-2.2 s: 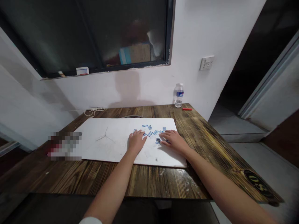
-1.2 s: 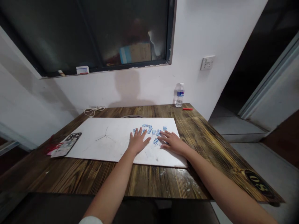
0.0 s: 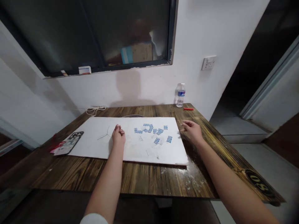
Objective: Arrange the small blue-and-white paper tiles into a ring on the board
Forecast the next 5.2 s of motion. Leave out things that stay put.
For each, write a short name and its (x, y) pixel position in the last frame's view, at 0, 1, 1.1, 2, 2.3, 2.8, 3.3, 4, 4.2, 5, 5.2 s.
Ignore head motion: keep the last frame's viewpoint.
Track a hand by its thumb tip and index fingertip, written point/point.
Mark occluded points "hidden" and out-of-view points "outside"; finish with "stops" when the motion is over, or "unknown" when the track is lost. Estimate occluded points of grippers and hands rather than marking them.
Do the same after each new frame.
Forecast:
blue-and-white paper tile: (169, 139) (169, 140) (169, 139) (169, 139) (168, 139) (167, 135) (159, 138) (150, 131) (149, 130) (154, 134) (156, 135)
blue-and-white paper tile: (156, 141) (156, 141) (156, 141) (156, 141) (156, 141) (156, 141) (156, 142) (155, 142) (156, 141) (159, 135) (157, 135)
left hand: (118, 125)/(118, 125) (114, 124)/(123, 116) (115, 123)/(124, 116) (113, 123)/(125, 114) (114, 122)/(126, 114) (129, 121)/(140, 119) (160, 142)/(158, 141) (152, 130)/(149, 130) (151, 129)/(148, 130) (156, 132)/(152, 135) (156, 132)/(154, 136)
right hand: (182, 122)/(182, 122) (169, 141)/(169, 137) (168, 141)/(169, 138) (168, 143)/(169, 139) (167, 142)/(168, 139) (165, 139)/(164, 133) (157, 142)/(158, 132) (157, 145)/(154, 143) (158, 144)/(157, 145) (161, 136)/(159, 138) (160, 138)/(157, 139)

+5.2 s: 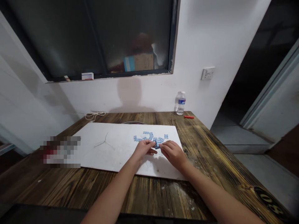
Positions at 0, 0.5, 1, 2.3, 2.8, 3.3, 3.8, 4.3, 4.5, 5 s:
blue-and-white paper tile: (157, 144) (156, 144) (154, 142) (156, 144) (159, 149) (160, 150) (161, 149) (156, 142) (153, 140) (149, 137)
left hand: (157, 142)/(155, 145) (157, 141)/(155, 145) (155, 140)/(153, 142) (157, 143)/(155, 145) (159, 147)/(157, 148) (161, 149)/(159, 150) (162, 150)/(159, 150) (157, 143)/(155, 144) (155, 141)/(152, 141) (150, 138)/(148, 138)
right hand: (162, 148)/(158, 149) (161, 149)/(157, 148) (161, 148)/(160, 145) (160, 149)/(161, 151) (161, 146)/(162, 147) (161, 147)/(162, 145) (161, 146)/(163, 146) (162, 147)/(162, 146) (162, 153)/(161, 149) (163, 155)/(163, 156)

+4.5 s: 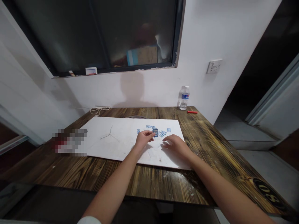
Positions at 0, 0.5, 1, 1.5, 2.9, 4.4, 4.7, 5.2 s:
blue-and-white paper tile: (155, 133) (151, 130) (150, 130) (151, 130) (151, 129) stops
left hand: (157, 133)/(154, 134) (153, 130)/(151, 131) stops
right hand: (164, 145)/(163, 141) (165, 147)/(164, 148) (165, 145)/(163, 147) (166, 141)/(165, 142) (152, 128)/(154, 130) (169, 133)/(169, 131) (170, 133)/(169, 133) (172, 132)/(170, 133)

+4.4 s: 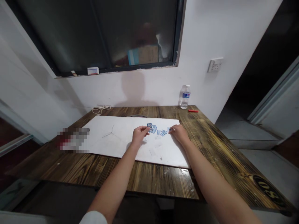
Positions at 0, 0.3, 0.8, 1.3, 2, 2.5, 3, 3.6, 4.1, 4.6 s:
blue-and-white paper tile: (149, 126) (150, 127) (150, 127) (150, 127) (150, 127) (150, 127) (155, 131) (155, 131) (151, 126) (150, 126)
blue-and-white paper tile: (169, 129) (169, 130) (169, 129) (168, 130) (170, 126) (160, 127) (157, 130) hidden hidden hidden
left hand: (151, 127)/(149, 128) (151, 128)/(149, 129) (152, 128)/(150, 129) (152, 128)/(150, 129) (152, 128)/(150, 129) (152, 128)/(150, 130) (156, 132)/(153, 133) (156, 131)/(154, 133) (152, 127)/(150, 129) (151, 127)/(149, 129)
right hand: (170, 132)/(169, 130) (171, 131)/(170, 132) (172, 131)/(171, 131) (169, 131)/(168, 129) (172, 126)/(170, 126) (159, 127)/(161, 125) (158, 130)/(157, 128) (162, 125)/(162, 125) (167, 128)/(167, 128) (164, 135)/(165, 132)

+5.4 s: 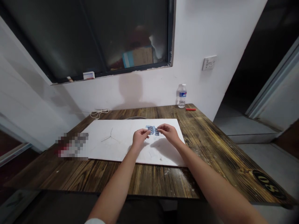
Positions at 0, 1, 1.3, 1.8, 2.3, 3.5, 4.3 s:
blue-and-white paper tile: (150, 129) (156, 133) (156, 133) (149, 127) (150, 128) stops
blue-and-white paper tile: (161, 134) (161, 134) (161, 134) (161, 134) (163, 133) (164, 132) (167, 127)
left hand: (152, 130)/(150, 132) (157, 134)/(155, 135) (157, 135)/(155, 135) (151, 130)/(148, 130) stops
right hand: (157, 129)/(158, 129) (155, 132)/(158, 133) (155, 132)/(158, 133) (165, 129)/(165, 130) (163, 134)/(164, 131) (164, 134)/(164, 132) (168, 128)/(166, 128)

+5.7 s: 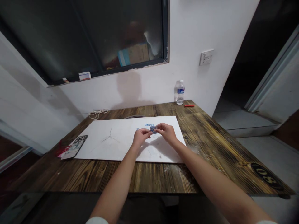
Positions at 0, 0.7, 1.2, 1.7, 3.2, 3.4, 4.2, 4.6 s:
blue-and-white paper tile: (153, 129) (153, 129) (145, 125) (145, 125) (148, 127) (151, 128) (150, 127) (149, 126)
blue-and-white paper tile: hidden hidden (157, 132) (156, 134) (155, 125) (152, 129) (151, 127) hidden
left hand: (154, 132)/(151, 133) (154, 133)/(152, 133) (147, 128)/(145, 129) (147, 128)/(145, 129) (150, 130)/(148, 131) (153, 131)/(151, 132) (150, 128)/(150, 129) (149, 128)/(148, 129)
right hand: (155, 128)/(156, 129) (153, 129)/(156, 130) (157, 135)/(155, 128) (158, 136)/(156, 134) (157, 125)/(158, 127) (155, 129)/(155, 132) (153, 131)/(152, 132) (152, 133)/(150, 132)

